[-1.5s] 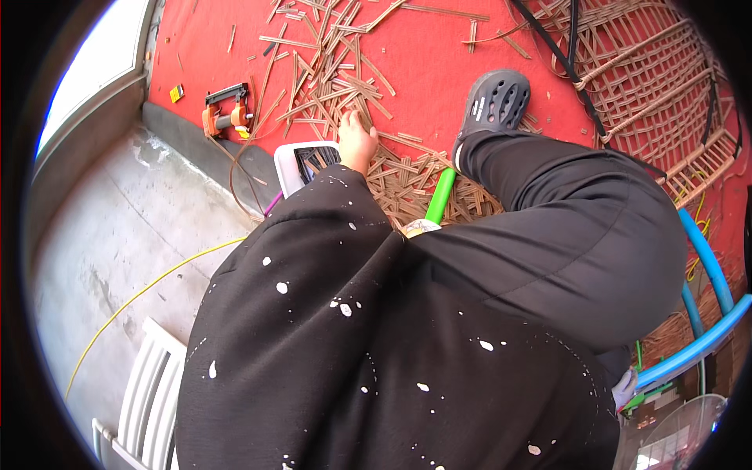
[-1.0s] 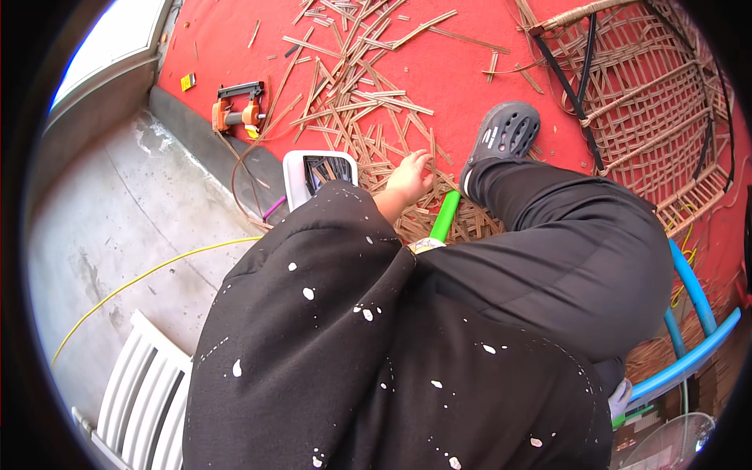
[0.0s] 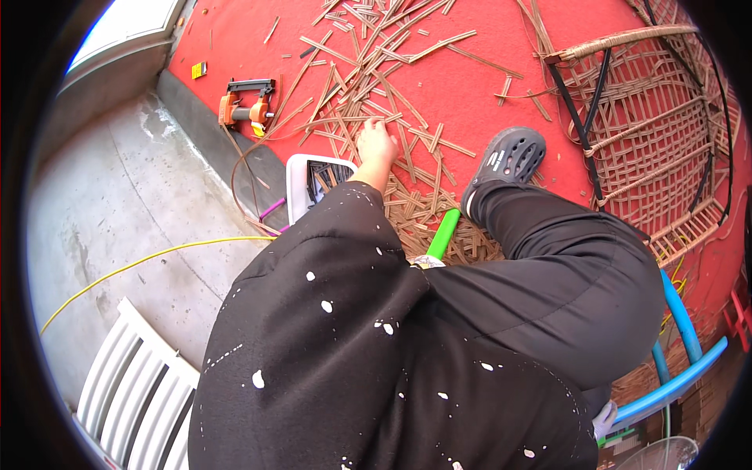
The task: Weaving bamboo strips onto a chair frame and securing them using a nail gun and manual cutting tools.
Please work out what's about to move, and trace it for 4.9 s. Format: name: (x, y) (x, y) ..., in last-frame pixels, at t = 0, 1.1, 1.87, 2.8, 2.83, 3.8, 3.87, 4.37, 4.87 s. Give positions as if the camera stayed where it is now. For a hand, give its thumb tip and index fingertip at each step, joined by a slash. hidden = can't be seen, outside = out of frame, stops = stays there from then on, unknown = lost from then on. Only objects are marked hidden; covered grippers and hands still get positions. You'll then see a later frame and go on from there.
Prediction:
short bamboo strips: hidden hidden hidden hidden hidden (353, 106) (335, 105) (373, 115) (408, 123)
left hand: (392, 138)/(381, 124) (362, 126)/(343, 123) (363, 138)/(341, 121) (404, 150)/(401, 135) (406, 152)/(403, 138) (350, 115)/(349, 116) (344, 113)/(341, 114) (380, 127)/(374, 128) (418, 147)/(407, 143)

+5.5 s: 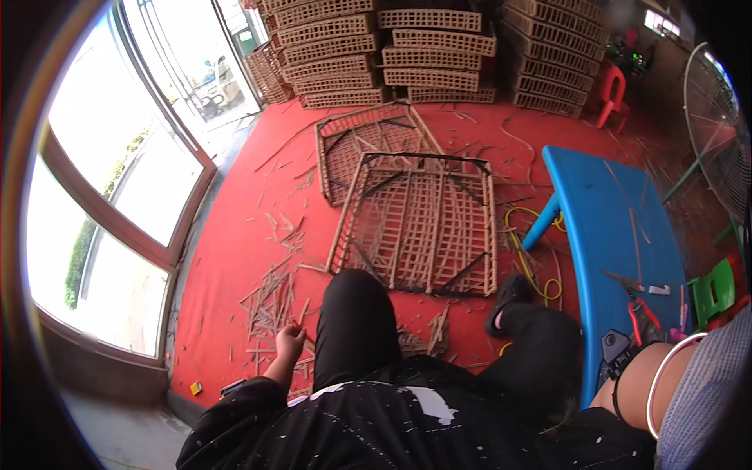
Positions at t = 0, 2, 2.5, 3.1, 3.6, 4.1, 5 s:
gray pneumatic nail gun: (618, 350) (618, 350) (639, 368) (645, 370) (643, 351) (666, 358) (730, 347)
short bamboo strips: (297, 328) (259, 298) (271, 291) (294, 286) (274, 291) (282, 290) (262, 289)
left hand: (305, 329)/(301, 333) (265, 295)/(272, 293) (277, 284)/(282, 281) (278, 288)/(282, 288) (276, 290)/(280, 289) (283, 289)/(287, 287) (257, 290)/(264, 288)
right hand: (653, 389)/(691, 336) (643, 331)/(652, 324) (640, 355)/(644, 359) (642, 364)/(647, 368) (649, 349)/(646, 351) (671, 346)/(671, 351) (715, 322)/(711, 325)

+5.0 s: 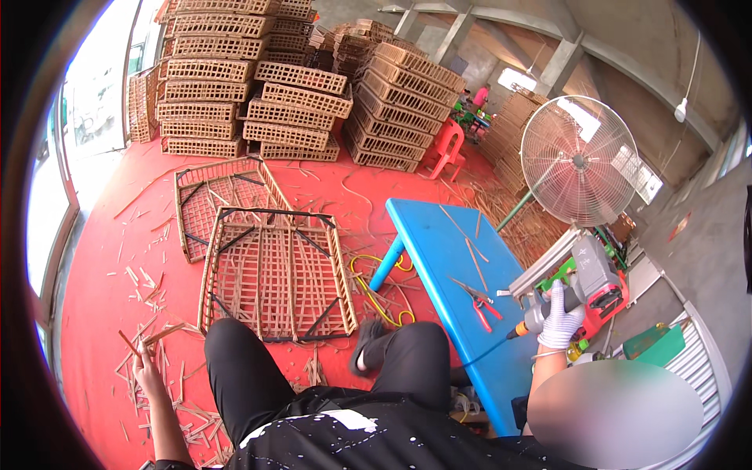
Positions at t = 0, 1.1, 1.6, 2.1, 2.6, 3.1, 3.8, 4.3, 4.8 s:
gray pneumatic nail gun: (570, 280) (389, 239) (353, 309) (357, 332) (362, 319) (363, 325) (370, 339) stops
short bamboo strips: (146, 343) (277, 277) (309, 339) (298, 337) (304, 336) (310, 339) (328, 339) stops
left hand: (142, 345)/(148, 343) (277, 274)/(273, 274) (306, 339)/(304, 342) (292, 335)/(292, 339) (300, 335)/(299, 338) (309, 337)/(308, 340) (328, 338)/(327, 342) stops
right hand: (558, 282)/(555, 286) (389, 257)/(395, 250) (355, 317)/(359, 316) (357, 337)/(361, 335) (360, 325)/(363, 325) (361, 333)/(366, 334) (368, 348)/(372, 346) (362, 344)/(365, 342) (362, 345)/(367, 345)

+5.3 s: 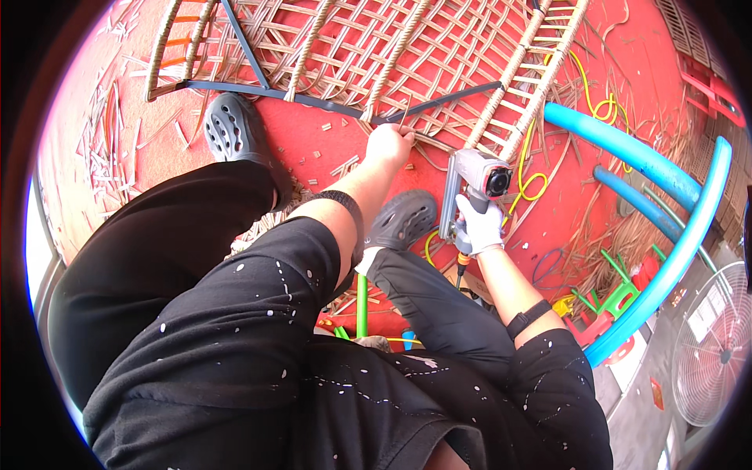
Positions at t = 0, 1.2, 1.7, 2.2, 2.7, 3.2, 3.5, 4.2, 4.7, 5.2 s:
gray pneumatic nail gun: (476, 186) (475, 186) (476, 184) (475, 184) (476, 183) (475, 183) (474, 184) (476, 184) (514, 152) hidden
short bamboo strips: (414, 134) (414, 134) (414, 133) (414, 133) (414, 134) (414, 133) (413, 133) (412, 131) (369, 104) (289, 95)
left hand: (412, 135)/(409, 135) (413, 135)/(410, 134) (413, 133)/(409, 133) (413, 134)/(408, 134) (413, 133)/(408, 133) (412, 133)/(407, 133) (412, 133)/(407, 133) (413, 132)/(408, 132) (385, 99)/(353, 96) (302, 96)/(295, 104)
right hand: (457, 198)/(464, 202) (458, 197)/(464, 201) (458, 197)/(465, 201) (458, 197)/(463, 198) (458, 195)/(464, 200) (456, 197)/(463, 201) (455, 199)/(462, 200) (458, 199)/(465, 197) (497, 168)/(503, 172) unknown

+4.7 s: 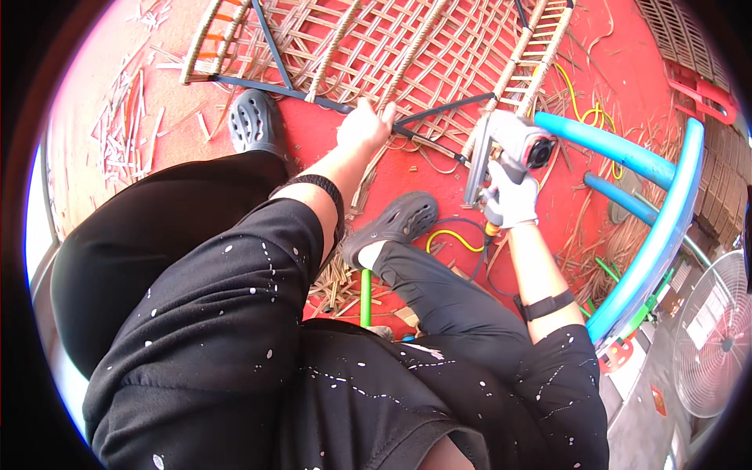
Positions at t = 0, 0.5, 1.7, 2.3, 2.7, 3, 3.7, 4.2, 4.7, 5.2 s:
gray pneumatic nail gun: (505, 150) hidden outside (296, 62) (298, 77) (303, 82) (308, 83) (306, 85) stops
short bamboo strips: (378, 110) (316, 93) (249, 90) (263, 84) (268, 85) stops
left hand: (392, 106)/(364, 104) (331, 92)/(321, 101) (245, 90)/(246, 90) (260, 86)/(264, 86) (257, 83)/(262, 85) (259, 83)/(261, 84) (262, 80)/(264, 84) (266, 76)/(268, 81) (269, 82)/(268, 90) (267, 80)/(267, 91)

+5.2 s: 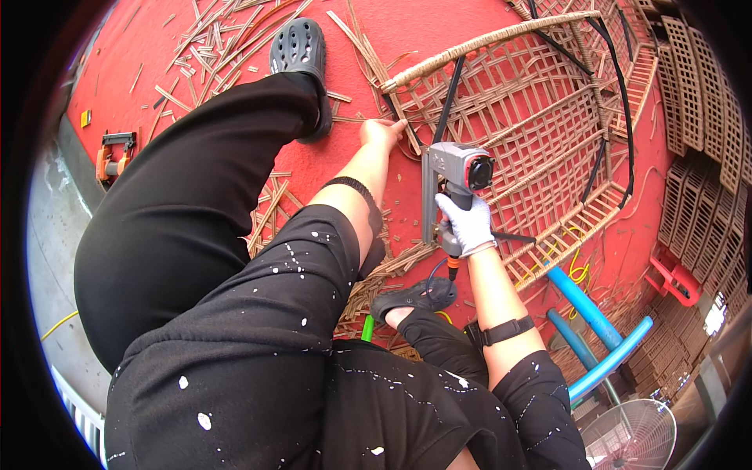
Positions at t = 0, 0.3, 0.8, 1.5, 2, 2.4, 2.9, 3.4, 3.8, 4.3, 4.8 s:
gray pneumatic nail gun: (456, 177) (457, 178) (453, 175) (454, 177) (450, 174) (448, 173) (552, 193) outside outside (483, 444) (490, 427)
left hand: (406, 122)/(395, 127) (409, 120)/(401, 125) (407, 122)/(400, 125) (407, 120)/(402, 124) (407, 121)/(402, 125) (406, 119)/(400, 122) (399, 113)/(382, 129) (454, 234)/(444, 216) (502, 295)/(496, 268) (394, 309)/(401, 274) (383, 335)/(363, 301)
right hand: (437, 199)/(445, 196) (437, 200)/(446, 196) (435, 194)/(443, 194) (437, 195)/(445, 198) (435, 193)/(442, 193) (433, 191)/(443, 187) (525, 207)/(532, 213) outside outside (489, 454)/(486, 449) (491, 440)/(489, 431)

